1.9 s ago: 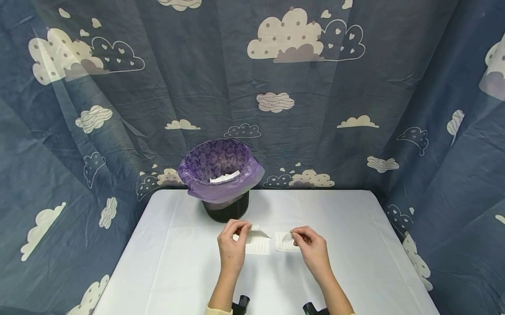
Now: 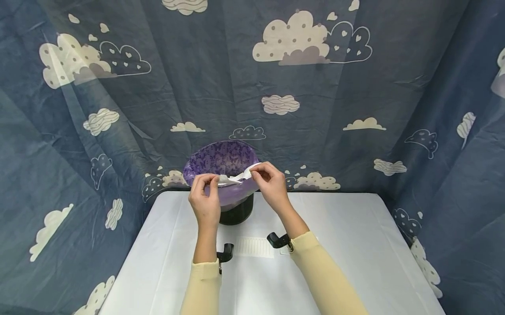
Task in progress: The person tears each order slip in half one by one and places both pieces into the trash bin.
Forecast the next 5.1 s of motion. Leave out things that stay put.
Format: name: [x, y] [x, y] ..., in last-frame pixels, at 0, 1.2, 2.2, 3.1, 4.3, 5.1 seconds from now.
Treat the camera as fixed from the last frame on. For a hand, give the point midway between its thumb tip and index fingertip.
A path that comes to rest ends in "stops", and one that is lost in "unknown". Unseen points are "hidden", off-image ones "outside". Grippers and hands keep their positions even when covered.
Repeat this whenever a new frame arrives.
left hand: [226, 176] [228, 170] [254, 187] [280, 211] [298, 233] [301, 240]
right hand: [258, 171] [250, 166] [278, 179] [304, 209] [313, 234] [311, 236]

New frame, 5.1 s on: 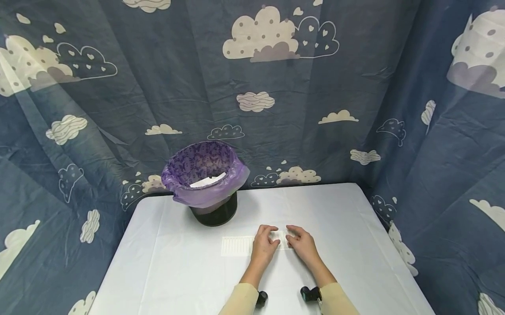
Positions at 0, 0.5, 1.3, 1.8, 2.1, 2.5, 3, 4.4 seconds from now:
white order slip: [282, 240] [282, 240] [282, 240] [282, 240] [282, 241] [281, 242] [282, 244] [261, 244]
right hand: [294, 230] [294, 231] [293, 232] [293, 232] [293, 234] [293, 233] [293, 237] [278, 230]

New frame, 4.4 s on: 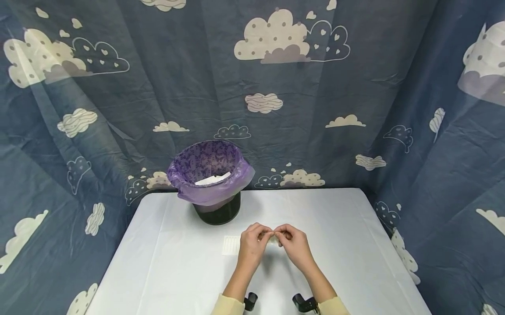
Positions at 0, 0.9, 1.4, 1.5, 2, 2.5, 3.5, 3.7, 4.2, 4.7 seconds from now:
white order slip: [274, 238] [270, 238] [271, 238] [271, 238] [270, 238] [265, 234] [255, 232] [254, 232] [249, 228] [236, 212]
small torn white slip piece: hidden hidden hidden hidden hidden [279, 234] [284, 232] [282, 232] [279, 227] [265, 208]
left hand: [280, 231] [278, 231] [278, 231] [278, 232] [275, 229] [271, 227] [261, 224] [260, 224] [254, 221] [243, 209]
right hand: [281, 232] [279, 231] [281, 230] [280, 231] [282, 228] [286, 228] [290, 227] [288, 227] [286, 222] [273, 206]

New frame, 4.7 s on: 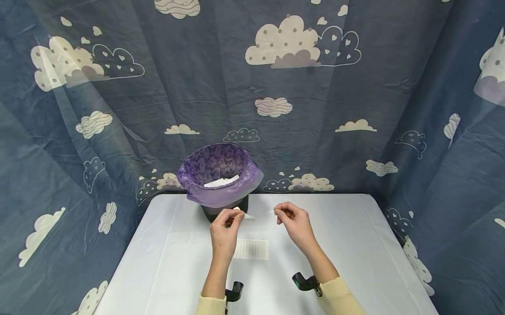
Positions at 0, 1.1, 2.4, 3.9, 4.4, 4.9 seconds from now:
white order slip: [244, 214] [217, 173] hidden hidden hidden hidden
small torn white slip piece: [273, 212] [232, 171] hidden hidden hidden hidden
left hand: [251, 212] [229, 174] [228, 169] [247, 217] [248, 227] [249, 234]
right hand: [281, 209] [240, 169] [239, 165] [272, 219] [270, 229] [269, 236]

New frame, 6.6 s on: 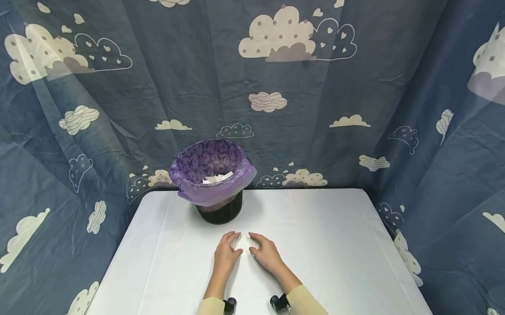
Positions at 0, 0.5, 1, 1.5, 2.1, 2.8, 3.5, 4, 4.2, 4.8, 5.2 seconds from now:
white order slip: [245, 245] [246, 245] [245, 245] [249, 249] [254, 251] [260, 245] [265, 238] stops
left hand: [248, 240] [249, 241] [249, 243] [254, 243] [262, 239] [268, 233] [272, 225] stops
right hand: [257, 240] [257, 241] [256, 239] [257, 236] [264, 239] [270, 234] [274, 226] stops

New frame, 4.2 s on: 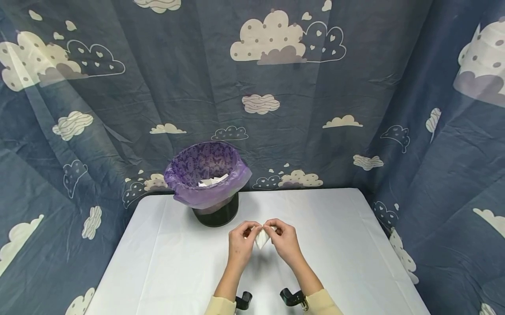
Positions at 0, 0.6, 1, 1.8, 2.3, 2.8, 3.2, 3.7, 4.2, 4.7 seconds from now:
white order slip: [262, 237] [262, 237] [260, 236] [260, 235] [261, 234] [264, 233] [269, 233] [270, 231] [256, 209] [232, 174]
folded torn white slip piece: hidden hidden hidden hidden hidden [247, 232] [242, 233] [237, 232] [229, 215] [207, 181]
left hand: [268, 225] [267, 224] [267, 223] [263, 222] [257, 221] [254, 221] [251, 221] [247, 219] [236, 205] [212, 175]
right hand: [271, 226] [270, 225] [269, 224] [271, 223] [274, 222] [276, 222] [280, 221] [281, 220] [266, 199] [243, 166]

